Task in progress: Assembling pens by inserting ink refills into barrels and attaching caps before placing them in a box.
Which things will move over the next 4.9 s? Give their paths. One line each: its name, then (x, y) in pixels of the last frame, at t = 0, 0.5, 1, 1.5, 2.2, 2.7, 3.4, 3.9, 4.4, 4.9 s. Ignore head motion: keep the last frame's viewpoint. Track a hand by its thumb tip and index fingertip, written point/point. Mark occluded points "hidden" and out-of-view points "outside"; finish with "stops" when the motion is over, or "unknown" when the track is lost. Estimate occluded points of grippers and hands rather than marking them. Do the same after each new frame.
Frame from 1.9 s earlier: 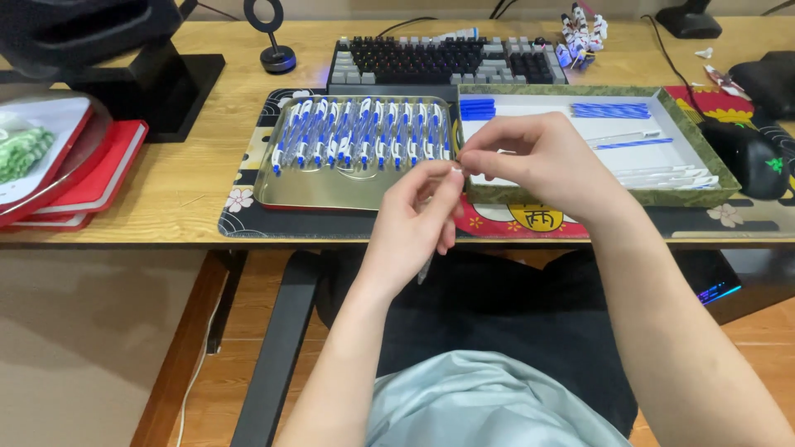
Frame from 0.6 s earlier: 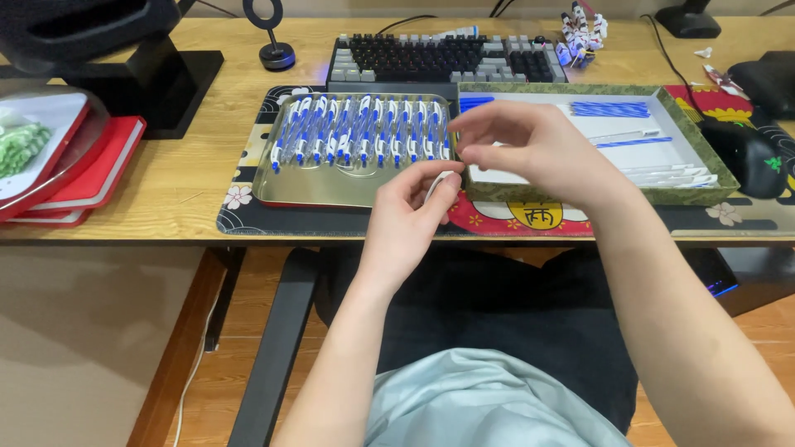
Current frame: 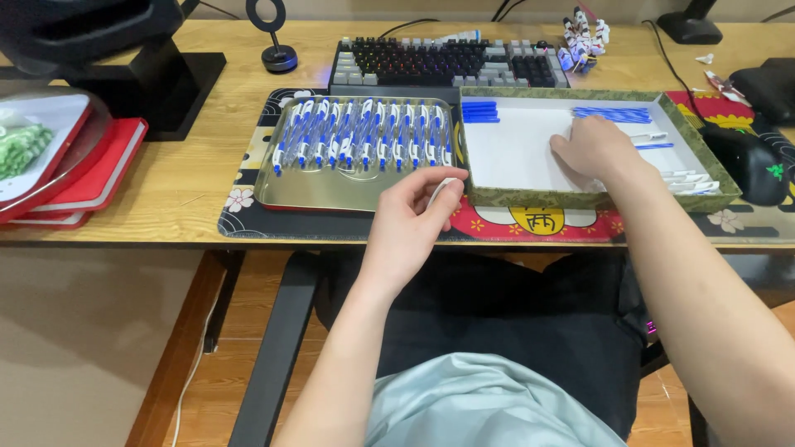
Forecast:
clear pen barrel with white clip: (439, 194) (438, 191) (441, 191) (444, 196) (418, 191) (431, 196) (432, 198) stops
blue ink refill: hidden hidden hidden hidden (419, 165) (518, 96) (490, 114) (484, 112) (472, 165) hidden
left hand: (457, 187)/(465, 176) (455, 183)/(463, 172) (460, 184)/(469, 177) (465, 189)/(472, 176) (440, 166)/(449, 173) (454, 182)/(464, 178) (460, 184)/(467, 180) (460, 184)/(469, 181) (465, 185)/(471, 179) (455, 189)/(466, 186)
right hand: (551, 144)/(575, 143) (550, 142)/(571, 155) (593, 123)/(577, 127) (540, 141)/(539, 136) (468, 193)/(451, 170) (479, 153)/(482, 136) (464, 159)/(461, 161) (467, 163)/(463, 159) (468, 174)/(455, 159) (762, 135)/(764, 130)

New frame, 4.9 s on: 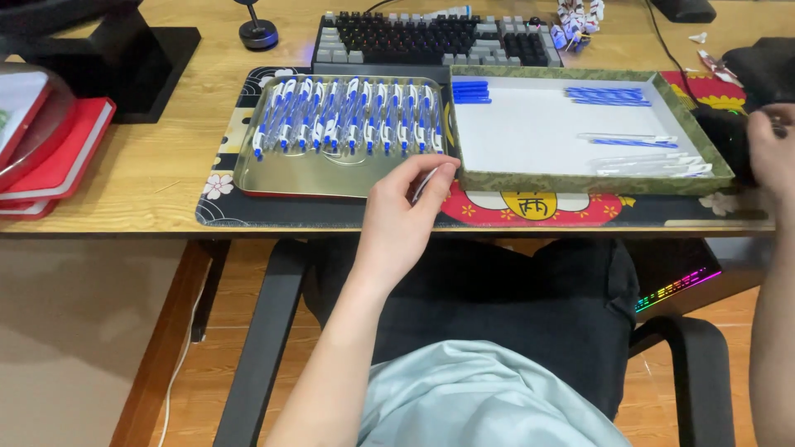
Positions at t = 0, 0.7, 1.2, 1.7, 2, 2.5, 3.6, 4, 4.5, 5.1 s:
blue pen plunger cap: hidden hidden hidden hidden hidden hidden (479, 143) (478, 136) (464, 142) (413, 121)
left hand: (447, 169)/(458, 167) (460, 172)/(471, 165) (449, 171)/(460, 161) (465, 176)/(472, 165) (462, 176)/(469, 166) (465, 180)/(473, 167) (449, 163)/(457, 159) (456, 170)/(462, 163) (450, 167)/(453, 158) (452, 169)/(466, 181)
right hand: (757, 114)/(759, 109) (717, 139)/(737, 107) (716, 134)/(749, 100) (489, 117)/(483, 108) (480, 122)/(476, 108) (476, 115)/(471, 103) (466, 144)/(458, 161) (462, 151)/(465, 155) (472, 124)/(475, 131) (474, 186)/(453, 193)

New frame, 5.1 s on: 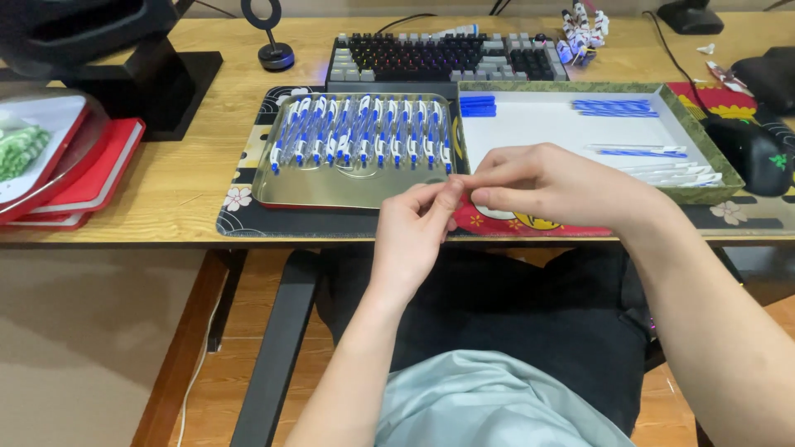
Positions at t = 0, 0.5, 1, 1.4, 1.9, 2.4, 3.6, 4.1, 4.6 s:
clear pen barrel with white clip: (432, 209) (374, 138) (375, 97) hidden hidden hidden hidden (362, 120) (362, 120)
blue pen plunger cap: (420, 137) (384, 123) hidden hidden hidden hidden hidden hidden hidden
clear pen barrel with white clip: (636, 147) (636, 147) (636, 147) (636, 147) (636, 147) (607, 160) (616, 117) (460, 123) (460, 182)
left hand: (457, 183)/(471, 193) (384, 133)/(379, 116) (354, 102)/(368, 104) (358, 120)/(369, 116) (376, 121)/(375, 117) (361, 124)/(370, 120) (365, 106)/(367, 100) (433, 130)/(444, 117) (453, 177)/(458, 169)
right hand: (479, 198)/(459, 205) (515, 170)/(484, 153) (502, 175)/(475, 170) (509, 165)/(487, 168) (595, 147)/(603, 150) (613, 152)/(611, 160) (605, 112)/(608, 107) (509, 133)/(490, 113) (468, 184)/(470, 178)

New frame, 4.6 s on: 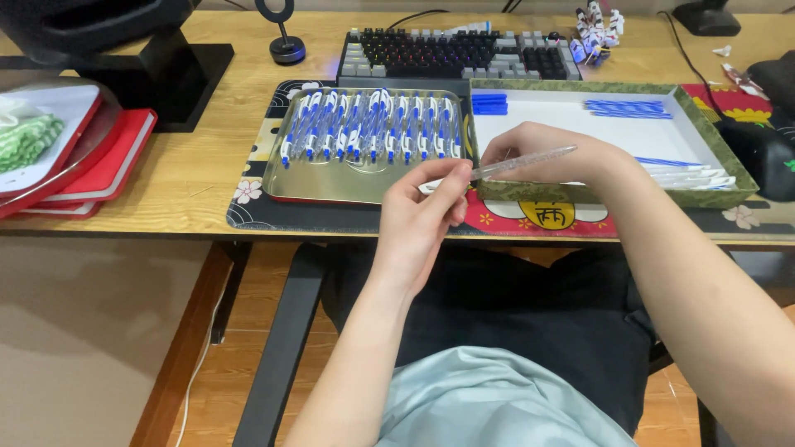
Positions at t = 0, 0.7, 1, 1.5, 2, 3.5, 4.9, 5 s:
clear pen barrel with white clip: (499, 168) (519, 191) (506, 192) (500, 189) (497, 190) (464, 200) (454, 200) (455, 200)
left hand: (468, 171)/(472, 164) (482, 172)/(487, 166) (467, 168)/(482, 169) (470, 171)/(481, 172) (470, 171)/(481, 172) (485, 181)/(493, 180) (486, 188)/(499, 186) (486, 190)/(500, 187)
right hand: (481, 180)/(482, 174) (486, 185)/(482, 180) (487, 183)/(483, 178) (488, 184)/(485, 179) (489, 185)/(488, 179) (494, 173)/(491, 177) (629, 127)/(627, 141) (629, 128)/(626, 129)

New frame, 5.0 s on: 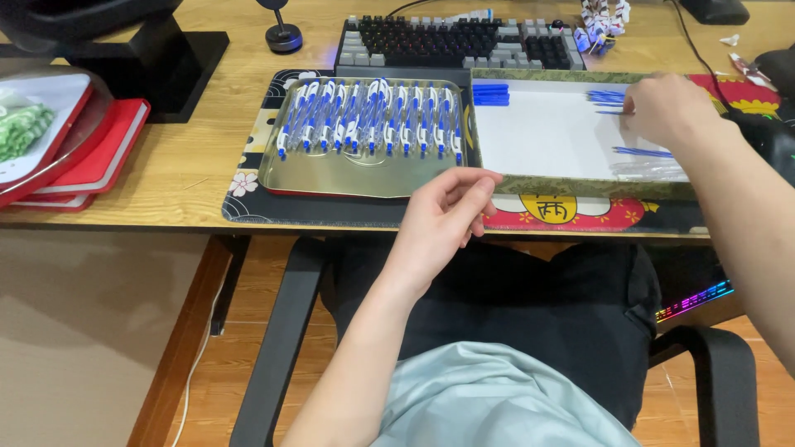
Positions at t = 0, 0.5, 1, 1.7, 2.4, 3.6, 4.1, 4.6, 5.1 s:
clear pen barrel with white clip: (457, 199) (456, 200) (439, 188) (457, 197) (468, 195) (466, 198) (438, 184) stops
blue ink refill: (614, 113) (597, 112) (513, 161) (517, 171) (514, 168) hidden hidden hidden hidden
blue pen plunger cap: hidden hidden hidden hidden hidden (508, 122) (498, 100) (503, 141) (492, 144)
left hand: (488, 184)/(502, 181) (489, 185)/(503, 184) (466, 175)/(470, 178) (486, 188)/(484, 190) (493, 191)/(490, 187) (495, 190)/(491, 193) (465, 168)/(467, 163) (470, 166)/(482, 162) (475, 172)/(481, 170)
right hand: (634, 120)/(631, 121) (599, 126)/(610, 120) (525, 155)/(524, 166) (523, 162)/(531, 179) (507, 160)/(512, 175) (516, 136)/(513, 118) (503, 107)/(487, 115) (500, 156)/(488, 160) (494, 150)/(482, 141)

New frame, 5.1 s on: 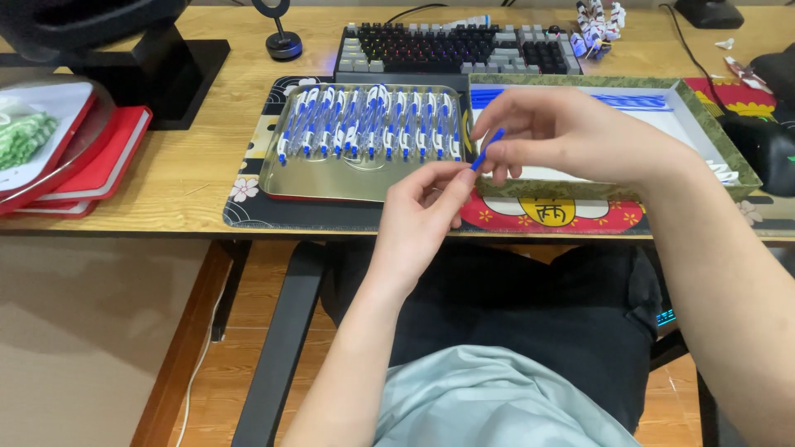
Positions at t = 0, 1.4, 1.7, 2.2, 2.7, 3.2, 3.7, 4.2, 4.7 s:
clear pen barrel with white clip: (435, 192) (439, 193) (438, 194) (440, 195) (424, 222) (445, 239) (451, 244) stops
blue pen plunger cap: (487, 149) (480, 144) (481, 151) (473, 167) (408, 163) (418, 178) (419, 182) stops
black computer mouse: (764, 155) (764, 155) (764, 155) (764, 155) (764, 155) (772, 133) stops
left hand: (471, 177)/(478, 174) (476, 173)/(484, 171) (476, 177)/(484, 170) (478, 177)/(485, 172) (404, 148)/(418, 203) (421, 165)/(425, 210) (417, 166)/(428, 216) stops
right hand: (489, 154)/(478, 146) (483, 139)/(486, 121) (483, 145)/(485, 137) (479, 160)/(475, 172) (757, 120)/(781, 108) (731, 147)/(748, 117) (745, 142)/(759, 117) stops

